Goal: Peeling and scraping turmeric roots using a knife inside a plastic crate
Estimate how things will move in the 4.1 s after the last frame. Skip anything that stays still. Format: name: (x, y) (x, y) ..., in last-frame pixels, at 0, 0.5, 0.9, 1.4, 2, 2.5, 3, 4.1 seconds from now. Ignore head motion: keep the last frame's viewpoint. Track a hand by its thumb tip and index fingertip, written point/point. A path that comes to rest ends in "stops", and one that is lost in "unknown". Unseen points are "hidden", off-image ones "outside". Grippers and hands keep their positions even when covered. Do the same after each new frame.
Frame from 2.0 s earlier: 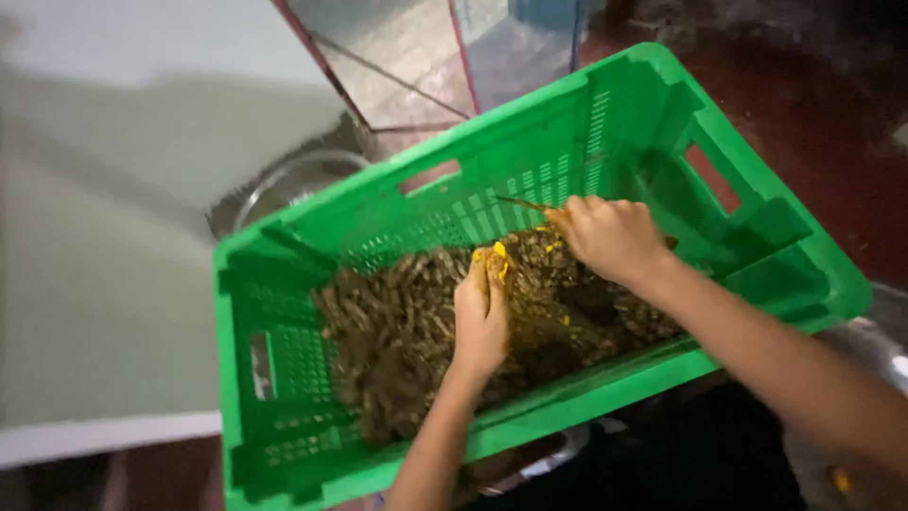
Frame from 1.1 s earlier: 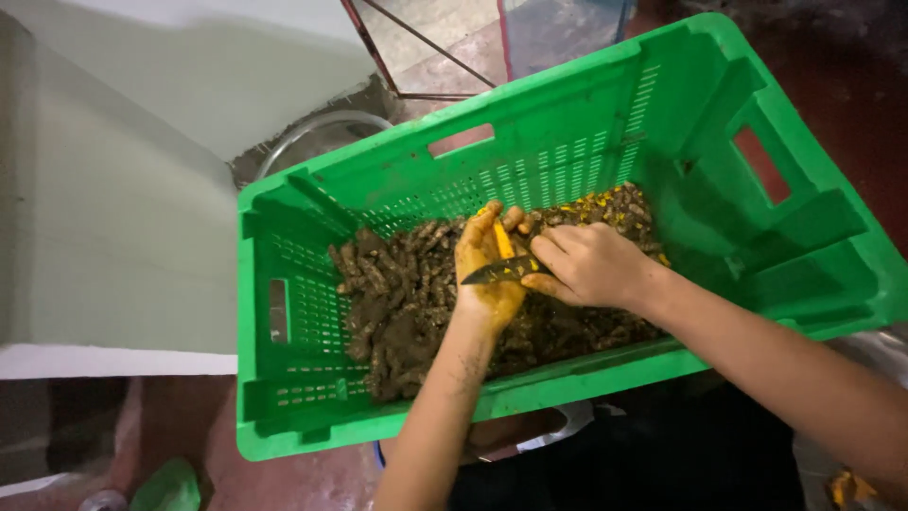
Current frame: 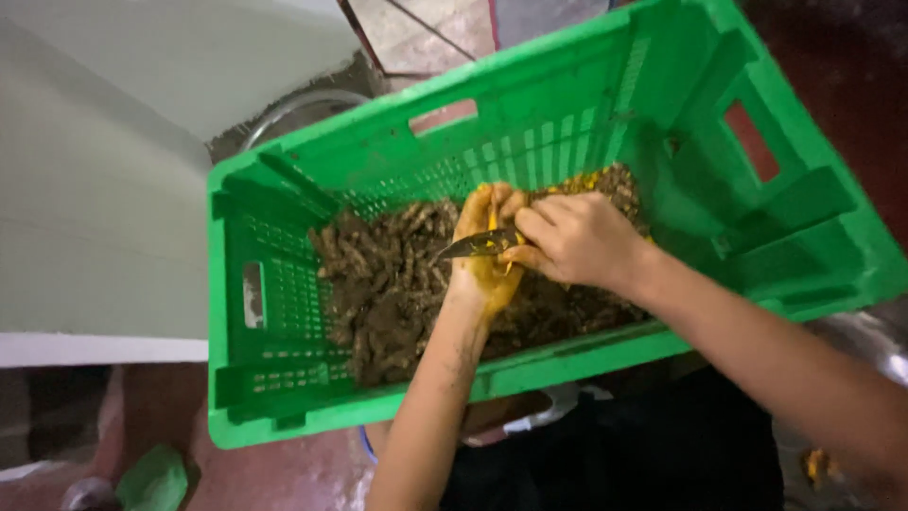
small dark-bladed knife: (508, 240) (503, 261) (506, 254) (508, 211) (503, 246) (505, 241) (509, 237) (506, 227)
left hand: (483, 182)/(496, 191) (472, 185)/(486, 192) (473, 182)/(483, 195) (486, 185)/(493, 197) (477, 184)/(488, 182) (486, 181)/(497, 178) (485, 183)/(510, 161) (489, 184)/(532, 168)
right hand: (503, 256)/(526, 223) (501, 277)/(512, 235) (506, 270)/(515, 236) (512, 229)/(530, 211) (501, 258)/(521, 233) (507, 251)/(527, 237) (510, 247)/(524, 239) (513, 239)/(530, 227)

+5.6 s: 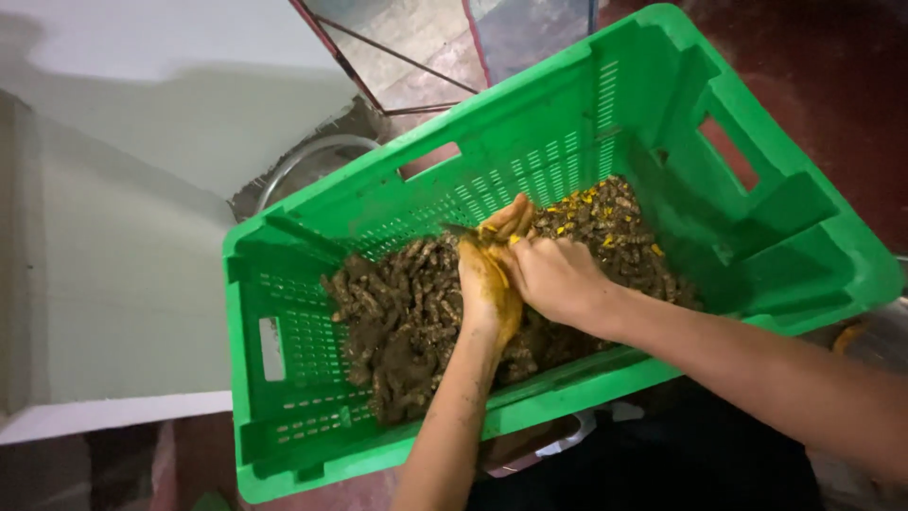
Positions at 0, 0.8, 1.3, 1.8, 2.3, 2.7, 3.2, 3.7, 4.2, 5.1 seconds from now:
small dark-bladed knife: (494, 241) (489, 264) (486, 267) (487, 267) (494, 262) (487, 263) (485, 248) (483, 256) (489, 246) (483, 242)
slender turmeric root: (495, 255) (477, 248) (471, 253) (468, 253) (475, 234) (473, 242) (484, 239) (482, 243) (481, 256) (479, 231)
left hand: (467, 229)/(517, 203) (461, 228)/(481, 209) (450, 240)/(461, 194) (453, 239)/(447, 194) (477, 232)/(488, 188) (468, 225)/(486, 186) (475, 230)/(500, 193) (473, 231)/(500, 195) (467, 231)/(498, 198) (463, 249)/(485, 240)
right hand: (503, 258)/(521, 257) (487, 277)/(503, 255) (486, 280)/(504, 257) (488, 279)/(501, 255) (483, 286)/(491, 264) (479, 280)/(504, 247) (486, 265)/(514, 243) (486, 270)/(513, 254) (484, 255)/(509, 244) (485, 257)/(523, 246)

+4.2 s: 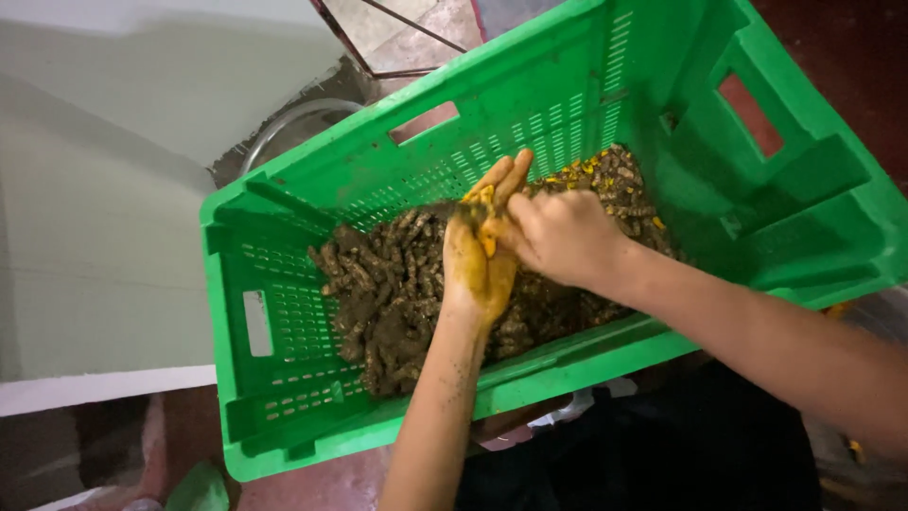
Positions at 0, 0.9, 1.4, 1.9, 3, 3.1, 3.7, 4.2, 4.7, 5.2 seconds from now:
small dark-bladed knife: (497, 217) (490, 212) (494, 211) (511, 175) (484, 255) (484, 256) (479, 256) (480, 278) (477, 278) (476, 244)
slender turmeric root: (488, 227) (484, 201) (491, 203) hidden hidden hidden hidden hidden hidden hidden
left hand: (474, 199)/(508, 165) (466, 220)/(489, 211) (462, 202)/(487, 210) (453, 177)/(489, 186) (430, 189)/(463, 174) (436, 189)/(473, 172) (458, 200)/(487, 180) (453, 203)/(478, 168) (452, 202)/(458, 202) (447, 206)/(458, 192)
right hand: (492, 226)/(517, 215) (492, 229)/(533, 218) (495, 225)/(529, 217) (523, 188)/(551, 203) (483, 269)/(513, 242) (483, 270)/(512, 238) (480, 274)/(512, 241) (482, 294)/(506, 256) (477, 296)/(504, 250) (483, 259)/(512, 234)

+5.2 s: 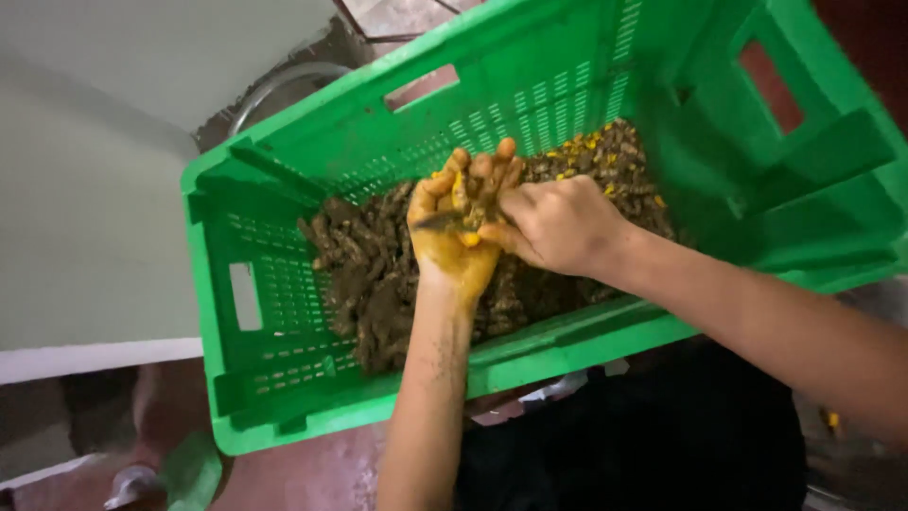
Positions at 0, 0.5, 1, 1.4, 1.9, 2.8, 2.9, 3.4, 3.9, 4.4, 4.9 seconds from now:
small dark-bladed knife: (478, 219) (478, 240) (479, 230) (486, 225) (486, 232) (488, 187) (488, 190) (490, 180) (490, 231) (483, 250) (484, 257)
curved turmeric root: (464, 207) (460, 209) (458, 204) (466, 200) (466, 200) (483, 213) (485, 216) (481, 210) (466, 197) (466, 207) (463, 216)
left hand: (448, 177)/(461, 162) (417, 183)/(452, 166) (416, 177)/(463, 153) (420, 179)/(480, 147) (422, 179)/(484, 139) (437, 181)/(488, 156) (440, 183)/(492, 159) (452, 168)/(476, 163) (460, 164)/(473, 149) (453, 160)/(468, 158) (446, 167)/(448, 180)
right hand: (485, 235)/(515, 210) (478, 255)/(504, 221) (478, 245)/(506, 224) (483, 235)/(507, 211) (486, 240)/(513, 225) (494, 212)/(518, 210) (496, 206)/(520, 201) (492, 194)/(528, 170) (495, 238)/(495, 220) (490, 262)/(518, 232) (491, 266)/(512, 234)

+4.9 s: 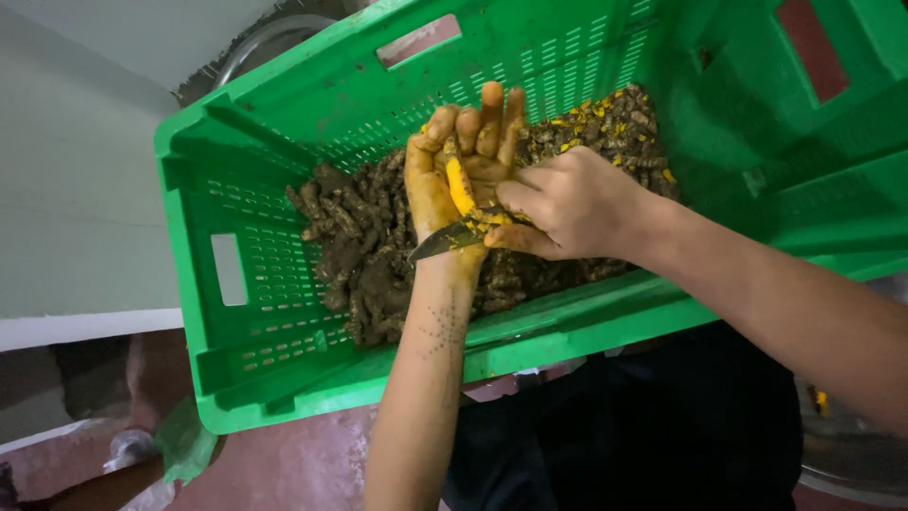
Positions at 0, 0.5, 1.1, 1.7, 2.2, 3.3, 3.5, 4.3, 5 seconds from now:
small dark-bladed knife: (482, 227) (479, 222) (480, 223) (480, 164) (485, 155) (518, 116) (516, 128) (514, 137) (517, 116)
curved turmeric root: (460, 182) (466, 180) (470, 183) (475, 188) (488, 185) (502, 100) (501, 110) (515, 117) (513, 105)
left hand: (442, 126)/(444, 141) (454, 126)/(468, 129) (461, 134)/(463, 144) (460, 129)/(467, 146) (475, 126)/(482, 119) (517, 114)/(529, 97) (497, 118)/(525, 109) (504, 136)/(503, 104) (489, 130)/(454, 108)
right hand: (489, 237)/(514, 203) (491, 236)/(518, 203) (489, 234)/(520, 206) (481, 177)/(519, 156) (495, 176)/(532, 147) (515, 174)/(533, 109) (512, 160)/(534, 107) (522, 155)/(539, 120) (533, 132)/(549, 102)

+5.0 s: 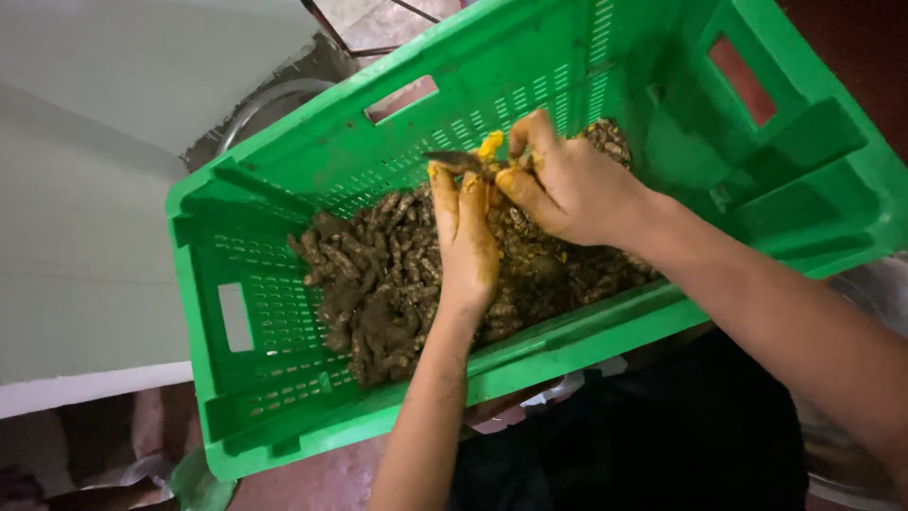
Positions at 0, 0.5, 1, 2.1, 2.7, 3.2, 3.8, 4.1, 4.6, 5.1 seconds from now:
small dark-bladed knife: (487, 165) (497, 175) (559, 115) hidden hidden (881, 331) hidden hidden hidden (490, 74)
thick ridged turmeric root: hidden hidden hidden hidden hidden hidden hidden hidden (453, 167) (431, 154)
left hand: (466, 177)/(434, 159) (485, 187)/(450, 153) (474, 168)/(494, 147) (482, 243)/(468, 242) (456, 248)/(433, 254) (427, 243)/(411, 242) (412, 293)/(423, 274) (417, 277)/(412, 261) (438, 138)/(474, 82) (430, 134)/(443, 125)
right hand: (501, 178)/(515, 151) (504, 195)/(525, 147) (521, 124)/(540, 127) (768, 272)/(769, 271) (824, 371)/(817, 348) (854, 325)/(837, 319) (806, 392)/(816, 387) (850, 383)/(823, 396) (820, 394)/(818, 362) (474, 94)/(478, 92)

